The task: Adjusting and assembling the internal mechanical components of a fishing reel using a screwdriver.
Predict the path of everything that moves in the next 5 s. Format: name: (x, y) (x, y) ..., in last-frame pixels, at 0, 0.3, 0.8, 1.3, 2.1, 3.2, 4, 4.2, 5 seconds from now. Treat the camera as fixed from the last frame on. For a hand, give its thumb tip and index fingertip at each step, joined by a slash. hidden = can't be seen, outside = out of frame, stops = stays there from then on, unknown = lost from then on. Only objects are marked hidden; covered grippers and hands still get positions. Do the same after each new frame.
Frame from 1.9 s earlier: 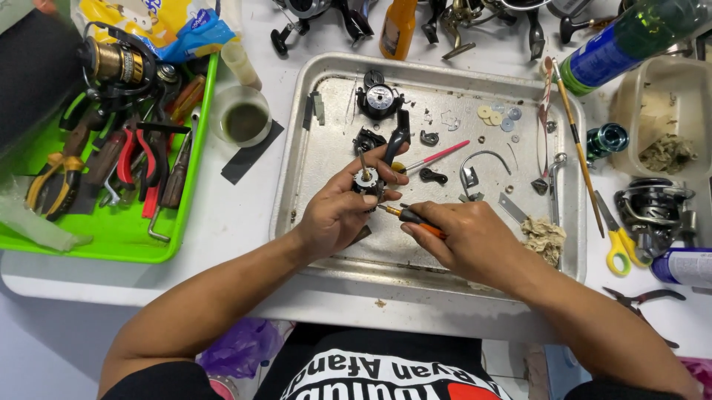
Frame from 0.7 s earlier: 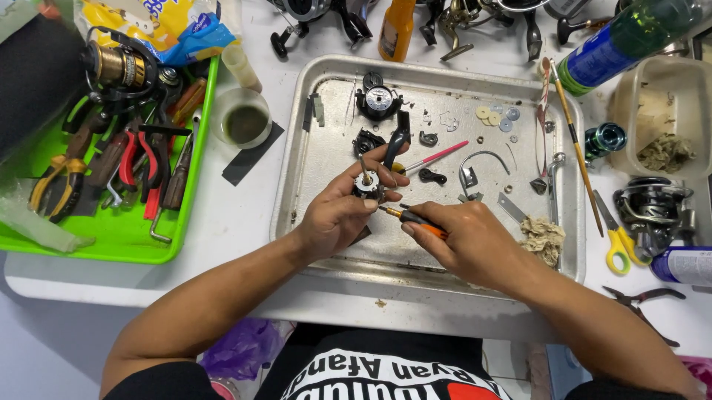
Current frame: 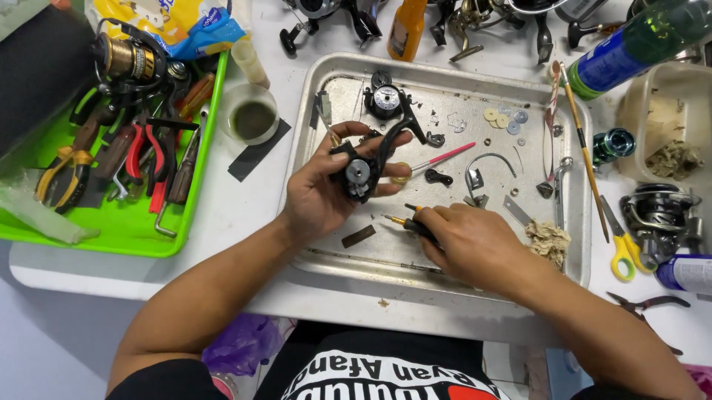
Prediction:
black fishing reel body with shaft: (359, 174) (370, 196) (379, 219) (385, 184) (397, 216) stops
black and orange screwdriver: (417, 228) (419, 236) (426, 239) hidden hidden hidden hidden hidden hidden
left hand: (346, 159)/(366, 128) (360, 161)/(385, 153) (383, 181)/(390, 184) (389, 191)/(398, 147) (398, 229)/(407, 193) (401, 228)/(412, 197) (402, 228)/(414, 196) (402, 228)/(414, 196) (402, 225)/(420, 200)
right hand: (426, 241)/(424, 225) (424, 246)/(427, 227) (451, 215)/(438, 192) (442, 218)/(444, 215) (432, 212)/(430, 210) (432, 224)/(432, 219) (432, 215)/(434, 221) (433, 215)/(436, 227) (433, 219)/(432, 221)

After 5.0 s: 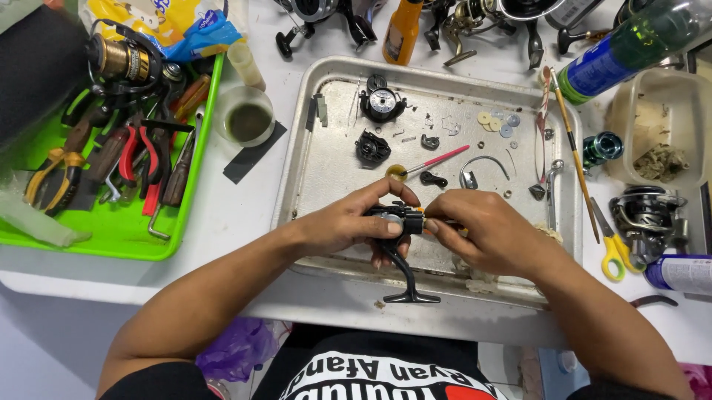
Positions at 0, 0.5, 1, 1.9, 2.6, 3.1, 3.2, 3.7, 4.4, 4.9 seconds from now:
right hand: (429, 221)/(428, 223) (429, 228)/(429, 223) (431, 221)/(429, 228) (428, 220)/(430, 232) (432, 224)/(431, 233) (429, 228)/(431, 226) (432, 222)/(432, 233) (429, 228)/(430, 226) (430, 218)/(439, 236) (430, 223)/(430, 226)

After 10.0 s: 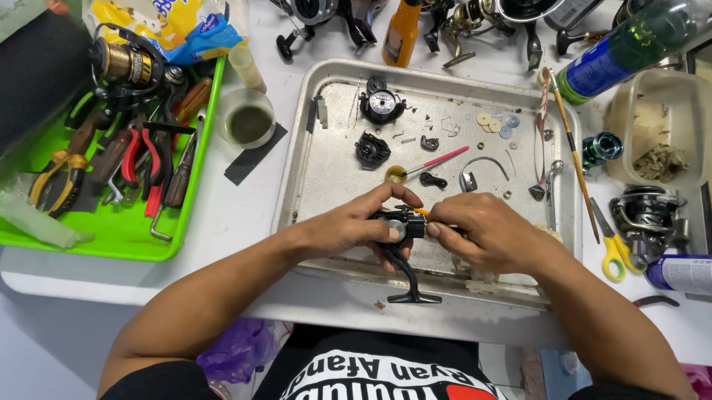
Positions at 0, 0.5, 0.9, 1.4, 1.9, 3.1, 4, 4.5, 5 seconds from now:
black fishing reel body with shaft: (396, 227) (396, 228) (396, 228) (397, 228) (399, 227) (355, 161) (266, 110) (242, 106) (246, 110)
left hand: (396, 234)/(420, 205) (396, 236)/(422, 208) (396, 237)/(422, 207) (397, 236)/(422, 207) (396, 237)/(425, 208) (338, 143)/(353, 130) (207, 97)/(246, 57) (191, 110)/(218, 37) (201, 120)/(226, 43)
right hand: (432, 224)/(430, 236) (429, 230)/(435, 236) (431, 232)/(431, 230) (430, 225)/(430, 233) (433, 219)/(436, 234) (519, 137)/(503, 117) (526, 135)/(530, 130) (459, 146)/(454, 133) (443, 123)/(437, 115)

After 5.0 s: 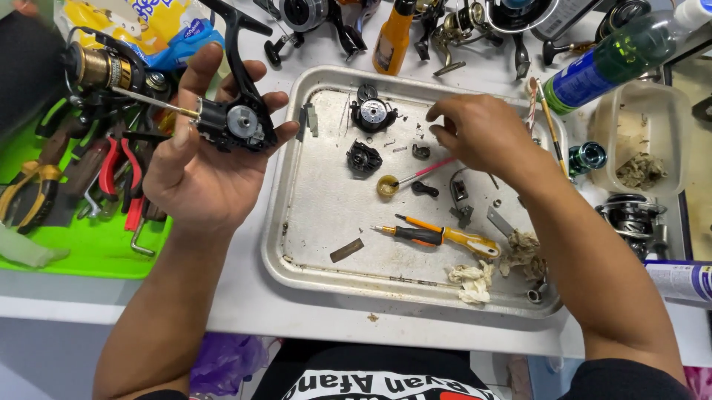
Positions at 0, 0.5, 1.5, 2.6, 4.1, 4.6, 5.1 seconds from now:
black fishing reel body with shaft: (238, 122) (253, 128) (251, 129) (258, 130) (259, 133) (299, 150) (333, 185)
small pink-handled brush: (427, 170) (427, 170) (438, 167) (424, 172) (404, 182) stops
left hand: (191, 136)/(216, 52) (216, 138)/(234, 59) (214, 140)/(233, 58) (222, 140)/(239, 62) (226, 140)/(244, 67) (274, 150)/(299, 96) (351, 169)/(362, 162)
right hand: (436, 131)/(430, 123) (455, 163)/(439, 156) (439, 178)/(439, 169) (425, 169)/(423, 152) (365, 147)/(369, 146) (386, 166)/(384, 162) (389, 162)/(388, 159)

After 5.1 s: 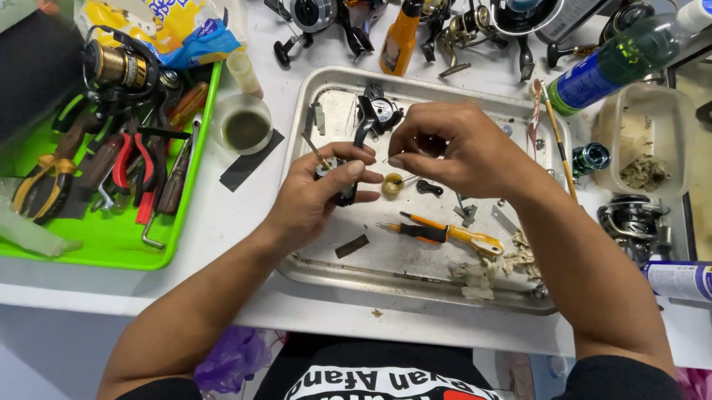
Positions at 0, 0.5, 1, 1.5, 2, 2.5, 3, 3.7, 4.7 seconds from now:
black fishing reel body with shaft: (340, 180) (352, 198) (338, 176) (331, 162) (340, 157) (344, 162) (345, 163) (359, 177) (365, 189)
small pink-handled brush: (409, 179) (418, 175) (426, 172) (437, 164) (440, 164) (426, 167) (430, 167) (413, 217) (419, 223)
tiny metal ring: (392, 159) (378, 170) (363, 154) (348, 139) (334, 123) (337, 129) (336, 128) (353, 142) (375, 169)
left hand: (359, 164)/(369, 158) (372, 181)/(381, 179) (333, 145)/(349, 143) (320, 130)/(330, 126) (325, 125)/(335, 120) (329, 132)/(342, 126) (327, 131)/(344, 124) (344, 144)/(359, 140) (371, 174)/(384, 162)
right hand: (395, 157)/(394, 154) (385, 161)/(388, 163) (435, 176)/(429, 163) (452, 177)/(442, 168) (427, 174)/(421, 167) (416, 174)/(408, 169) (420, 175)/(414, 168) (413, 219)/(402, 219) (412, 222)/(405, 220)

